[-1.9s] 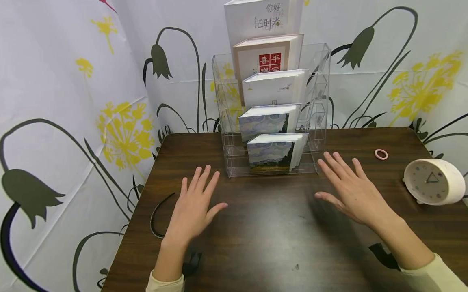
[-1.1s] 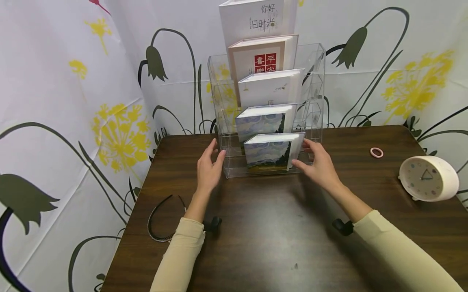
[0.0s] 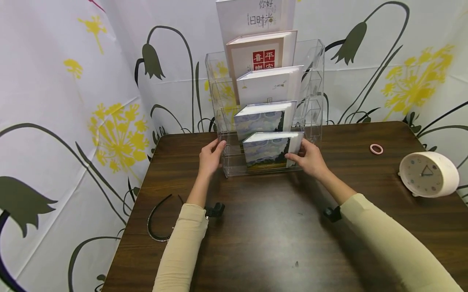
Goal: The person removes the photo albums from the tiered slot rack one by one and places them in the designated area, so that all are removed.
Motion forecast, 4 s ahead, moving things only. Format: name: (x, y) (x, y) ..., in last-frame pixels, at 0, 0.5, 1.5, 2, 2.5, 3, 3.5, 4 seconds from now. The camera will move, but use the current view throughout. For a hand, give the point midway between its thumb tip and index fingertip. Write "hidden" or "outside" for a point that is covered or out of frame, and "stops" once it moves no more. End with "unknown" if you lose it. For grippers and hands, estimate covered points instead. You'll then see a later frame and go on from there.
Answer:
landscape painting photo album: (272, 151) (271, 152) (356, 175) (349, 171) stops
right hand: (278, 151) (283, 150) (363, 173) (357, 168) (360, 169) (359, 170) (337, 145) (285, 127)

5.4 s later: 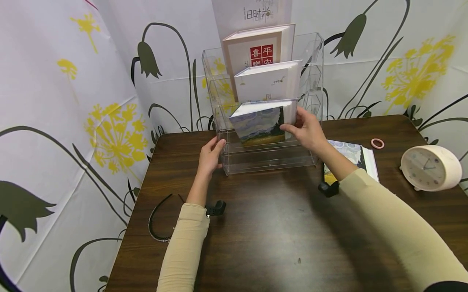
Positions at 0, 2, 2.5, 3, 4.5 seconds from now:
landscape painting photo album: (264, 124) (407, 226) (402, 228) (394, 231) (394, 231)
white photo album with tent illustration: (267, 86) (267, 86) (267, 86) (267, 86) (267, 96)
right hand: (273, 120) (414, 245) unknown

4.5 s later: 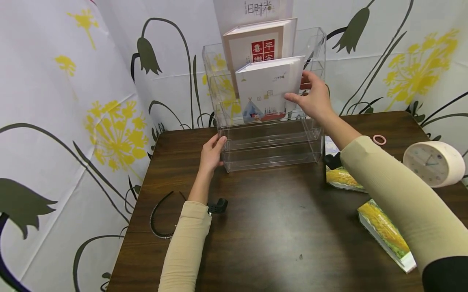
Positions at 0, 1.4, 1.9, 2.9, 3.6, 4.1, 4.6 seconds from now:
white photo album with tent illustration: (269, 92) (301, 129) (305, 195) (304, 203) stops
right hand: (282, 86) (308, 123) (307, 182) (305, 194) (310, 194) (310, 194) (294, 122)

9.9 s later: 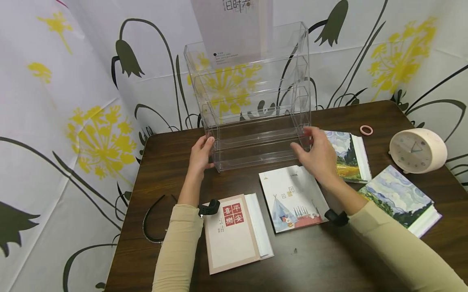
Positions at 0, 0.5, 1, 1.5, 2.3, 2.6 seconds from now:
left hand: (204, 136) (204, 137) (204, 137) (196, 129) (182, 15) unknown
right hand: (286, 138) (293, 118) stops

